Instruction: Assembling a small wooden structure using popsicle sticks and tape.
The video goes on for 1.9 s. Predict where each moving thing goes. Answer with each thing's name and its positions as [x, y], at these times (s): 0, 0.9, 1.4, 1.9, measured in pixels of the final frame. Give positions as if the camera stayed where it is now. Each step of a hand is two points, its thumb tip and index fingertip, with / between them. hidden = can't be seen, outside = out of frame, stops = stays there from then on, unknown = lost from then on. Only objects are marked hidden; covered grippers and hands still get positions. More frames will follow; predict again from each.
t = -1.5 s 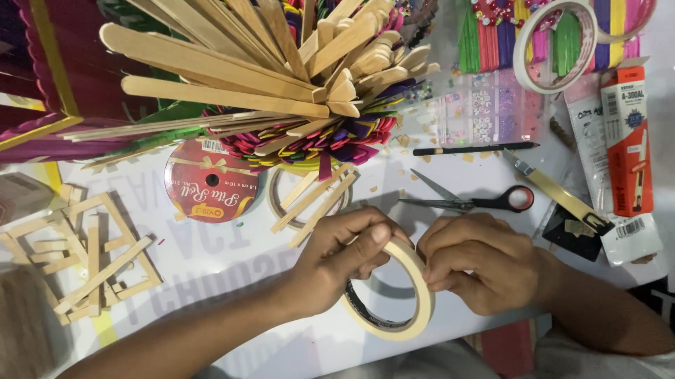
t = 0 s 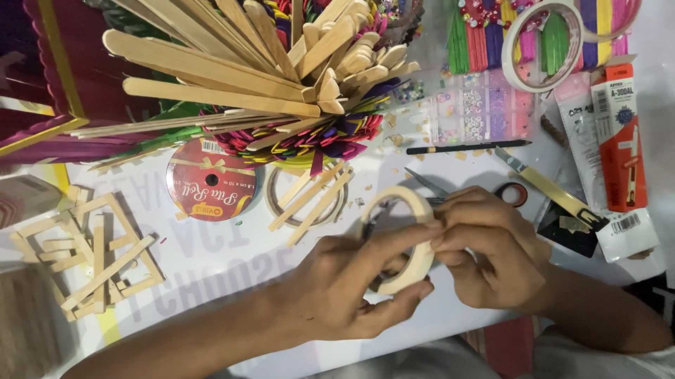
cream masking tape roll: [398, 240] [368, 213] [363, 205] [368, 219]
left hand: [426, 287]/[427, 224] [404, 236]/[398, 228] [405, 233]/[393, 226] [397, 240]/[395, 245]
right hand: [450, 259]/[441, 236] [422, 239]/[447, 229] [414, 230]/[415, 214] [410, 240]/[415, 234]

